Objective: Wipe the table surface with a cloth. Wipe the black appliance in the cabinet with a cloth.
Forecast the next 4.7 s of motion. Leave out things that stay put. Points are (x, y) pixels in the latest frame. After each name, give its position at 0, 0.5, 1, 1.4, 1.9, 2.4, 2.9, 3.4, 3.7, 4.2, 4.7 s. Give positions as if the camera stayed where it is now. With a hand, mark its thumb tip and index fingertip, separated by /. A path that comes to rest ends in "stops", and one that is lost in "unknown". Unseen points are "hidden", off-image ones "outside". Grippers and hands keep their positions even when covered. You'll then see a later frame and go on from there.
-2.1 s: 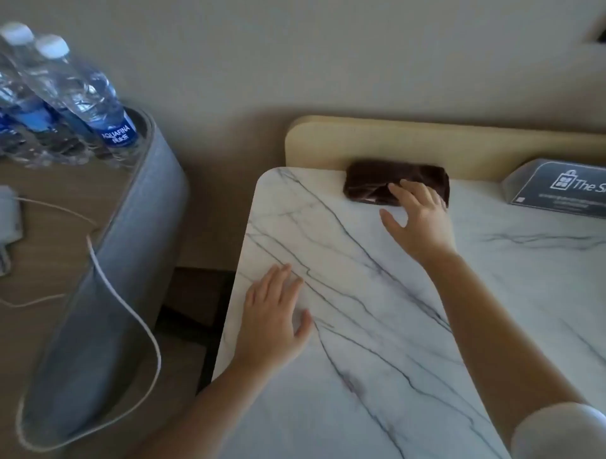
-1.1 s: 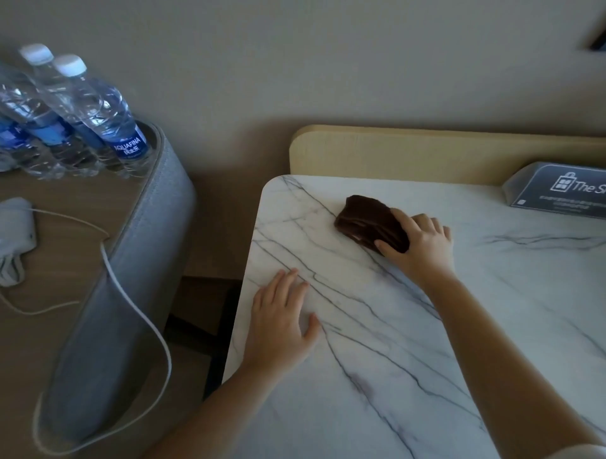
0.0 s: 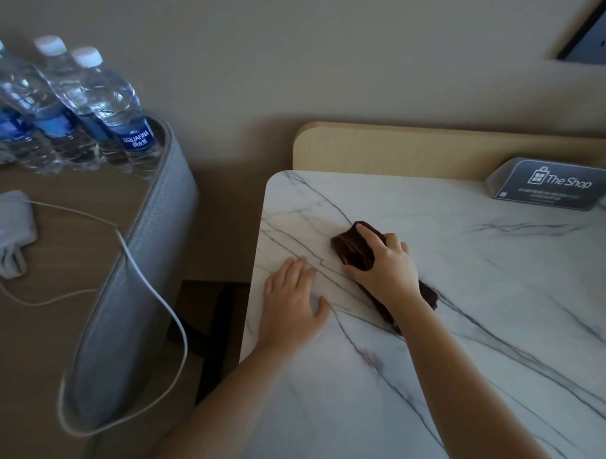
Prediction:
dark brown cloth: (383, 278) (389, 328) outside outside hidden hidden hidden hidden outside outside outside
left hand: (321, 297)/(314, 269) (316, 320)/(312, 292) outside/(283, 425) outside outside unknown
right hand: (344, 262)/(360, 221) (357, 305)/(369, 265) (341, 458)/(375, 407) outside outside unknown

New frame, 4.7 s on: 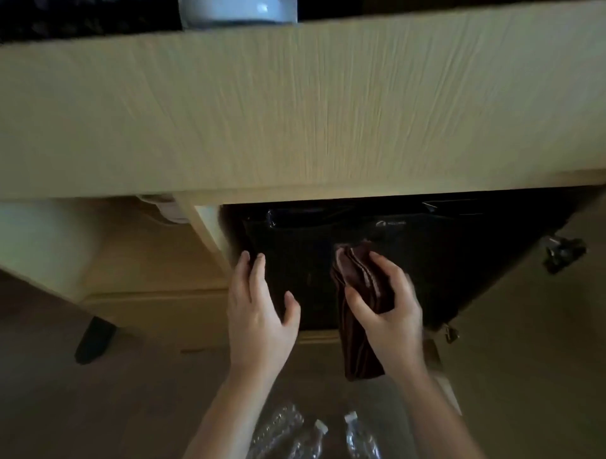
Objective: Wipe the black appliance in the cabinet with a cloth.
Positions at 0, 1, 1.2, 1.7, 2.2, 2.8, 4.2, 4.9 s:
dark brown cloth: (364, 310) (422, 269) (373, 282) (415, 271) (445, 264) (441, 275) (400, 308) (388, 317)
left hand: (289, 295)/(262, 255) (319, 278)/(265, 241) (322, 280)/(267, 241) (330, 289)/(271, 242) (335, 284)/(272, 240) (326, 293)/(272, 242) (329, 305)/(280, 264) (327, 309)/(278, 270)
right hand: (346, 292)/(367, 254) (417, 255)/(449, 236) (361, 268)/(384, 247) (412, 253)/(441, 233) (455, 243)/(488, 227) (442, 255)/(472, 238) (397, 292)/(418, 276) (383, 302)/(403, 288)

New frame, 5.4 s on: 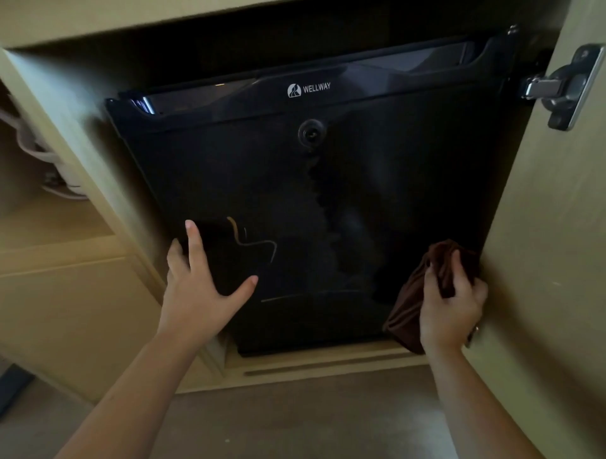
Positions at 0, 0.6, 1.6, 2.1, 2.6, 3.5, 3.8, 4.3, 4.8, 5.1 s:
dark brown cloth: (431, 295) (414, 313) (414, 326) (340, 335) (317, 154) (282, 248) (266, 156) (270, 182) (284, 175) (182, 203)
left hand: (257, 276)/(183, 216) (262, 285)/(189, 228) (260, 294)/(190, 233) (246, 277)/(176, 226) (211, 213)/(131, 161) (201, 229)/(132, 168) (181, 230)/(129, 169) (175, 235)/(132, 174) (175, 230)/(139, 174) (96, 220)/(80, 179)
right hand: (428, 269)/(453, 253) (408, 292)/(431, 271) (410, 303)/(431, 290) (330, 313)/(343, 286) (306, 128)/(326, 75) (273, 236)/(280, 196) (254, 132)/(267, 82) (267, 148)/(291, 115) (275, 150)/(288, 106) (173, 200)/(163, 150)

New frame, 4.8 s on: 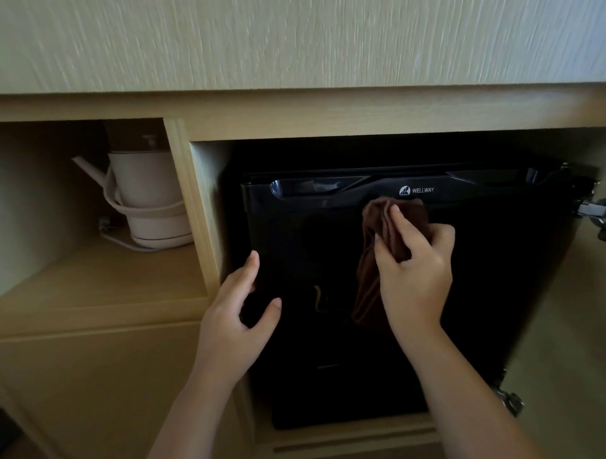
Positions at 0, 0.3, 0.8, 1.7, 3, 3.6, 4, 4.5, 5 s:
dark brown cloth: (386, 257) (288, 274) (254, 272) (280, 302) (330, 349) (334, 351) (320, 361) (276, 378) (305, 363)
left hand: (280, 300)/(259, 247) (224, 291)/(211, 250) (216, 287)/(196, 250) (213, 287)/(196, 255) (284, 321)/(255, 271) (286, 325)/(256, 273) (275, 324)/(256, 281) (236, 319)/(224, 277) (284, 331)/(253, 284)
right hand: (379, 235)/(397, 202) (276, 270)/(280, 227) (243, 265)/(247, 225) (271, 297)/(274, 258) (325, 319)/(334, 299) (321, 325)/(329, 303) (310, 343)/(316, 321) (263, 356)/(268, 335) (291, 343)/(294, 322)

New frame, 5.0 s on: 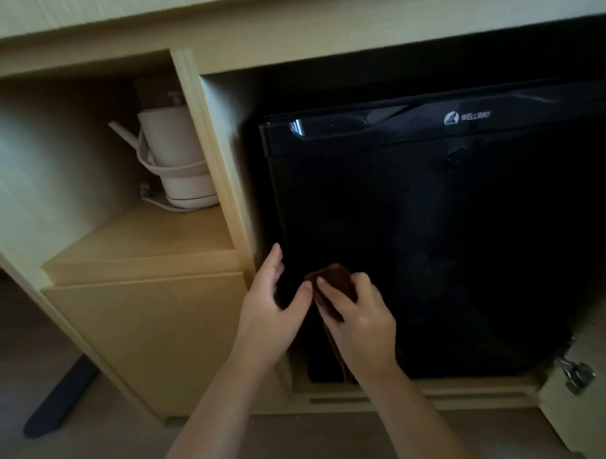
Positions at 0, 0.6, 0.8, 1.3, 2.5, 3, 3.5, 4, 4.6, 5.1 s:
dark brown cloth: (335, 317) (358, 308) (447, 292) (375, 324) (318, 316) (308, 339) (321, 349) (332, 355) (389, 349) (432, 372)
left hand: (311, 283)/(279, 237) (341, 307)/(286, 250) (336, 304)/(285, 249) (334, 315)/(289, 261) (296, 343)/(266, 288) (275, 363)/(254, 303) (287, 363)/(262, 308) (292, 349)/(267, 300) (338, 353)/(294, 302) (354, 362)/(294, 306)
right hand: (320, 298)/(323, 276) (348, 288)/(348, 267) (441, 268)/(448, 248) (361, 305)/(362, 286) (307, 298)/(311, 284) (296, 314)/(302, 299) (308, 328)/(312, 311) (317, 333)/(321, 317) (380, 327)/(382, 309) (420, 351)/(419, 336)

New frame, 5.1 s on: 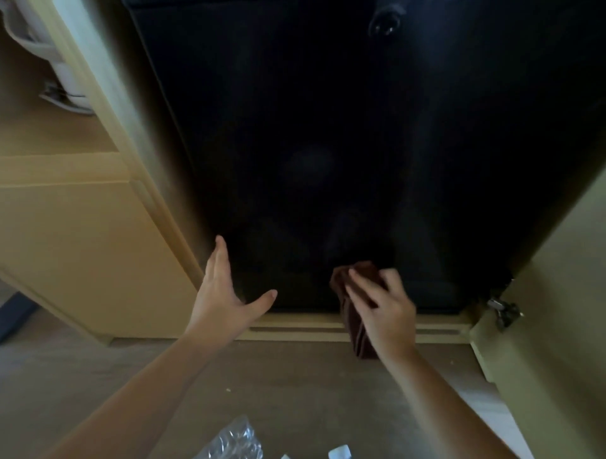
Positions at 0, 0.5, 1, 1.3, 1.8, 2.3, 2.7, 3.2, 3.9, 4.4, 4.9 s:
dark brown cloth: (359, 305) (398, 330) (434, 310) (423, 315) (416, 324) (424, 319) (383, 326) (422, 331) (427, 346) (382, 353) (345, 332)
left hand: (276, 290)/(216, 230) (290, 300)/(225, 248) (292, 304)/(226, 246) (292, 308)/(230, 245) (289, 310)/(227, 246) (287, 304)/(230, 244) (286, 307)/(231, 244) (277, 314)/(226, 246) stops
right hand: (350, 284)/(353, 269) (391, 302)/(393, 286) (470, 286)/(479, 278) (465, 296)/(473, 290) (462, 305)/(462, 303) (461, 294)/(471, 291) (421, 304)/(430, 305) (446, 304)/(456, 306) (455, 313)/(456, 315) (407, 318)/(412, 317) (367, 306)/(373, 307)

